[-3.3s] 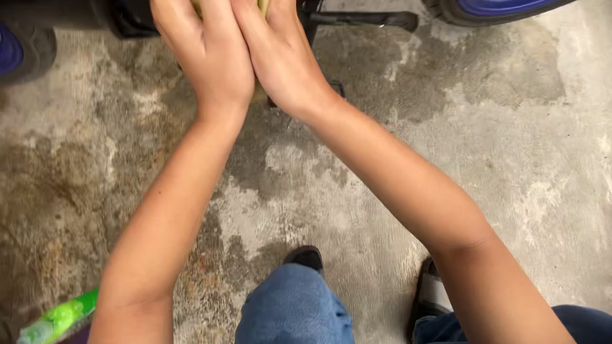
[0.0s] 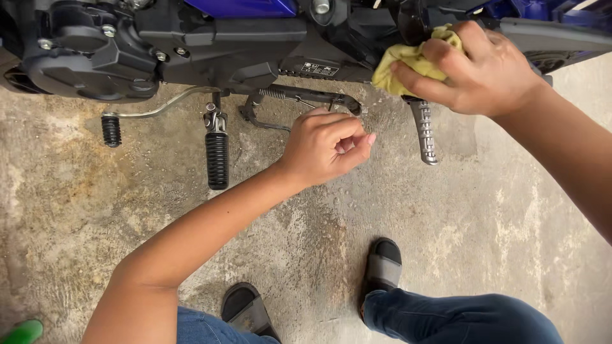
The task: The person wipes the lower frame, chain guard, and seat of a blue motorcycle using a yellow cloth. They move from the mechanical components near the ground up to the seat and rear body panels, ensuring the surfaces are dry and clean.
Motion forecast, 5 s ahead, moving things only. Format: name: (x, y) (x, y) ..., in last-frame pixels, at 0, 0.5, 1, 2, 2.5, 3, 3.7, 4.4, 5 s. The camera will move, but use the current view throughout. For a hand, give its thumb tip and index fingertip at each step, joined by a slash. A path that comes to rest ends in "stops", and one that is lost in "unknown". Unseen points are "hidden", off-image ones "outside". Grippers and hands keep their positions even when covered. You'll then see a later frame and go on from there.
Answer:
yellow cloth: (411, 65) hidden hidden outside outside (380, 22) (356, 63) (415, 105) (423, 103)
left hand: (374, 136)/(352, 148) (341, 172)/(326, 187) (394, 104)/(380, 120) (311, 57)/(314, 72) (308, 51)/(313, 59) (276, 76)/(283, 89) (350, 94)/(345, 104) (384, 101)/(376, 97) (423, 92)/(406, 93)

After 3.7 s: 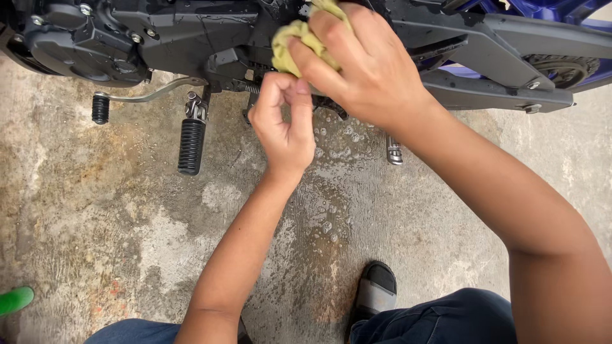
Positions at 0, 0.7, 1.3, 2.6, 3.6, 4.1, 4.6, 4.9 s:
yellow cloth: (304, 43) (378, 95) (392, 96) (396, 116) (361, 35) (338, 18) (342, 12) (416, 58)
left hand: (304, 78)/(303, 91) (342, 89)/(337, 86) (387, 81)/(378, 87) (398, 111)/(368, 110) (307, 43)/(297, 0) (299, 64)/(297, 55) (310, 77)/(304, 73) (298, 92)/(295, 87)
right hand: (316, 66)/(305, 41) (373, 112)/(381, 77) (386, 97)/(409, 81) (386, 134)/(410, 98) (364, 14)/(387, 6) (356, 41)/(387, 24) (329, 5)/outside (444, 50)/(452, 28)

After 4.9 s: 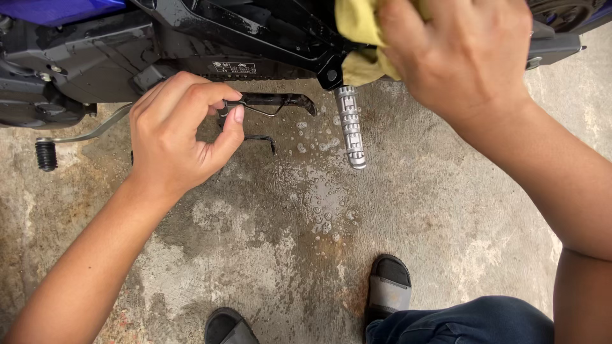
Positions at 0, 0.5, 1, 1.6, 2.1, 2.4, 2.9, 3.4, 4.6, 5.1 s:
yellow cloth: (368, 36) (399, 43) (385, 46) (367, 84) (353, 99) (365, 144) (359, 85) (373, 40) (188, 143) (301, 112)
left hand: (239, 103)/(233, 98) (285, 114)/(279, 109) (318, 101)/(313, 97) (344, 133)/(339, 113) (329, 172)/(308, 106) (316, 163)/(300, 108) (359, 168)/(348, 125) (345, 137)/(324, 85) (154, 112)/(209, 100) (287, 93)/(299, 107)
right hand: (400, 21)/outside (389, 49)/(391, 19) (386, 59)/(380, 24) (365, 105)/(357, 83) (371, 121)/(343, 86) (370, 171)/(339, 146) (371, 114)/(349, 57) (372, 81)/(356, 13) (193, 225)/(193, 134) (380, 166)/(390, 149)

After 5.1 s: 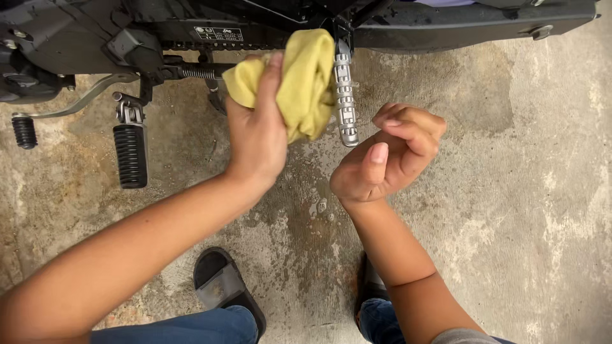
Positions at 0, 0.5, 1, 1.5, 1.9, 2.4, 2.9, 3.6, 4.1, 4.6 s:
yellow cloth: (292, 84) (345, 85) (323, 109) (339, 124) (355, 74) (363, 106) (440, 100) (434, 98) (350, 49) (401, 21)
silver folding passenger footpeg: (345, 98) (345, 98) (345, 98) (345, 98) (345, 98) (345, 98) (341, 80) outside outside outside
left hand: (275, 62)/(290, 79) (312, 74)/(330, 83) (297, 123)/(322, 99) (338, 136)/(331, 104) (323, 94)/(316, 120) (369, 155)/(354, 120) (358, 146)/(362, 121) outside (240, 21)/(237, 19) (221, 46)/(212, 44)
right hand: (375, 144)/(386, 126) (363, 105)/(387, 80) (366, 147)/(399, 95) (350, 97)/(324, 95) (382, 64)/(365, 44) (355, 89)/(336, 92) (468, 71)/(417, 60) (465, 62)/(425, 52) (351, 42)/(392, 24) (341, 59)/(422, 59)

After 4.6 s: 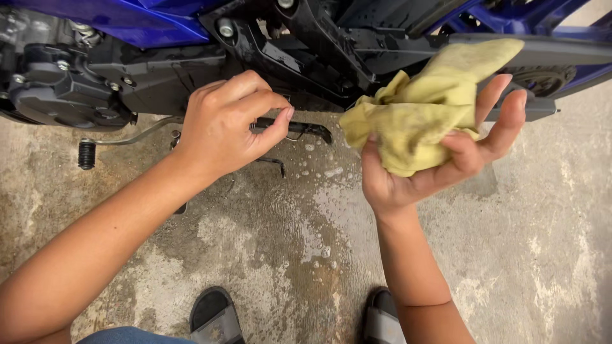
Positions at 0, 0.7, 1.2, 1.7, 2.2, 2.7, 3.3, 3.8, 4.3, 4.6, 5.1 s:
yellow cloth: (426, 110) (198, 22) outside outside (398, 2) (334, 65) (245, 27) (305, 85) (283, 80) (339, 98) (320, 25)
left hand: (288, 110)/(281, 108) (180, 69)/(171, 87) (235, 67)/(229, 71) (193, 71)/(188, 73) (254, 99)/(243, 96) (271, 113)/(257, 113) (257, 137)/(233, 133) (263, 145)/(234, 142) (269, 136)/(247, 136) (284, 148)/(265, 146) (290, 141)/(275, 143)
right hand: (380, 128)/(441, 134) (169, 40)/outside outside (169, 25)/outside (375, 2)/outside (317, 80)/(334, 47) (210, 57)/(174, 28) (290, 97)/(267, 81) (271, 100)/(267, 80) (326, 107)/(350, 89) (307, 55)/(330, 31)

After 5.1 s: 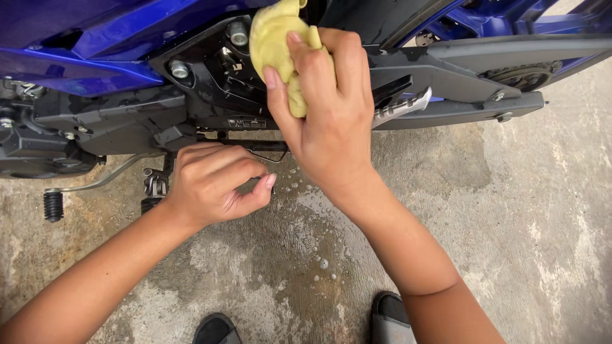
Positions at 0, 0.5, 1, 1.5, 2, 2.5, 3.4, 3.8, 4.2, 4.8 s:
yellow cloth: (287, 53) (280, 46) (310, 69) (343, 142) (287, 196) (295, 210) (308, 216) (386, 225) (338, 208) (302, 214)
left hand: (272, 173)/(256, 177) (263, 168)/(246, 173) (256, 170)/(239, 182) (285, 196)/(274, 180) (278, 179)/(308, 191) (279, 190)/(293, 192) (231, 190)/(287, 179) (332, 254)/(341, 238) (273, 218)/(245, 177) (250, 207)/(250, 181)
right hand: (278, 84)/(299, 60) (263, 41)/(286, 20) (293, 82)/(313, 54) (331, 168)/(353, 152) (280, 220)/(297, 196) (300, 234)/(322, 211) (363, 269)/(346, 244) (425, 242)/(400, 176) (389, 210)/(384, 180) (340, 260)/(334, 216)

